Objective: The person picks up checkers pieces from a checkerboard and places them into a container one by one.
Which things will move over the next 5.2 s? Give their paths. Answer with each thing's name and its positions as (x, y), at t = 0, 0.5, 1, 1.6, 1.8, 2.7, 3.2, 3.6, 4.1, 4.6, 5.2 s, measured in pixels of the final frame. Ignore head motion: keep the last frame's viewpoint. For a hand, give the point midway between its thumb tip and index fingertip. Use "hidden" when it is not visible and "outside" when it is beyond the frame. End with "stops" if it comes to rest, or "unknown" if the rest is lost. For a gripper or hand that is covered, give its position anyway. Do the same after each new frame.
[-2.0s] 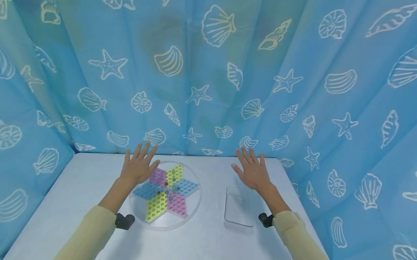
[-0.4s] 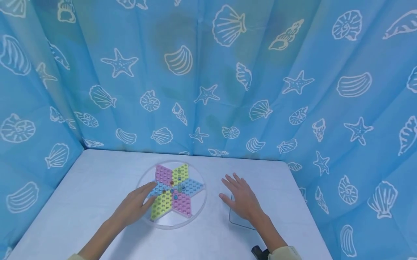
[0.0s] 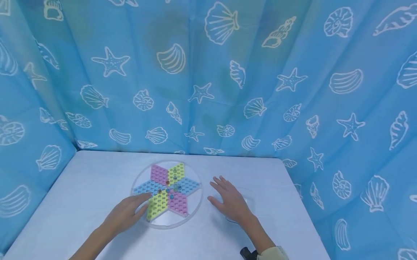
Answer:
dark blue marble: (179, 186) (179, 186) (179, 186) (179, 186) (179, 186) (179, 186) (179, 186) (179, 186) (180, 186) (183, 186) (192, 188)
left hand: (156, 197) (150, 203) (151, 207) stops
right hand: (212, 187) (201, 192) (194, 197) (189, 193) (188, 191) (185, 186) (185, 185) (184, 184) (186, 184) (188, 186) (195, 187)

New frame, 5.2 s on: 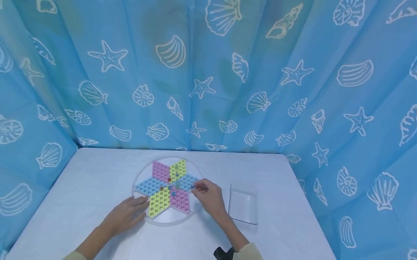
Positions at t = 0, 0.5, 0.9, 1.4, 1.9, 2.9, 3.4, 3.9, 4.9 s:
dark blue marble: (194, 186) (221, 188) (237, 195) (240, 195) (236, 192) (232, 194) stops
right hand: (197, 185) (224, 187) (239, 194) (242, 193) (239, 190) (235, 193) (235, 192) (236, 191) (216, 186)

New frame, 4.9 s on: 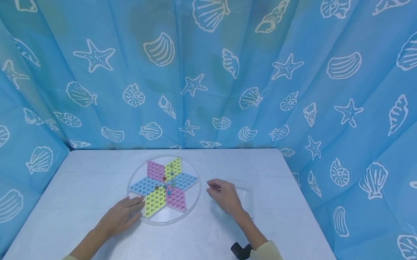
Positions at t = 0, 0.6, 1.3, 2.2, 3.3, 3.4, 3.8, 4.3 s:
right hand: (211, 184) (190, 193) (180, 193) (177, 192) stops

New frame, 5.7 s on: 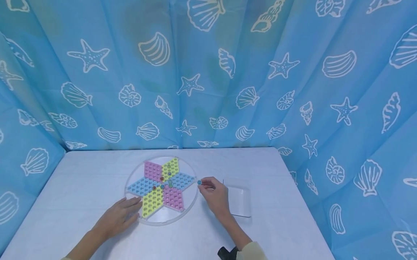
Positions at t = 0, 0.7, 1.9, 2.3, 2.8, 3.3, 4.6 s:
light blue marble: (199, 182) (220, 186) (229, 185) stops
right hand: (203, 181) (223, 185) (232, 183) (232, 184) (232, 186) (231, 186) (230, 179)

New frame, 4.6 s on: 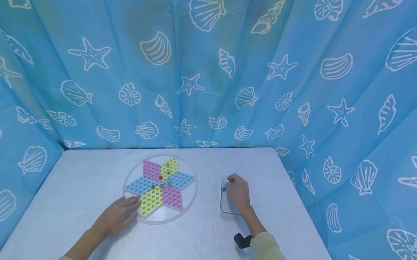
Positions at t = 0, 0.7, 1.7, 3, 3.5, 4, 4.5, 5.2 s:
right hand: (229, 178) (206, 176) (182, 185) (174, 183) (174, 183) (174, 182) (175, 183) (179, 182)

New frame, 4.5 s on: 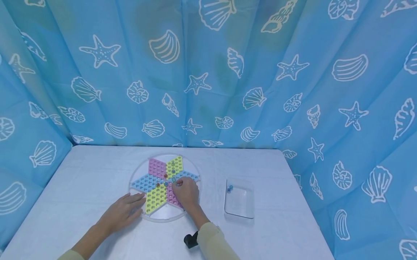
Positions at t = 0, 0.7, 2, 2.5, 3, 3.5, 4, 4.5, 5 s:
green marble: (175, 181) (178, 182) (203, 182) (217, 185) (230, 189) (231, 192) stops
right hand: (180, 182) (183, 181) (207, 181) (219, 184) (233, 187) (234, 189) (232, 192) stops

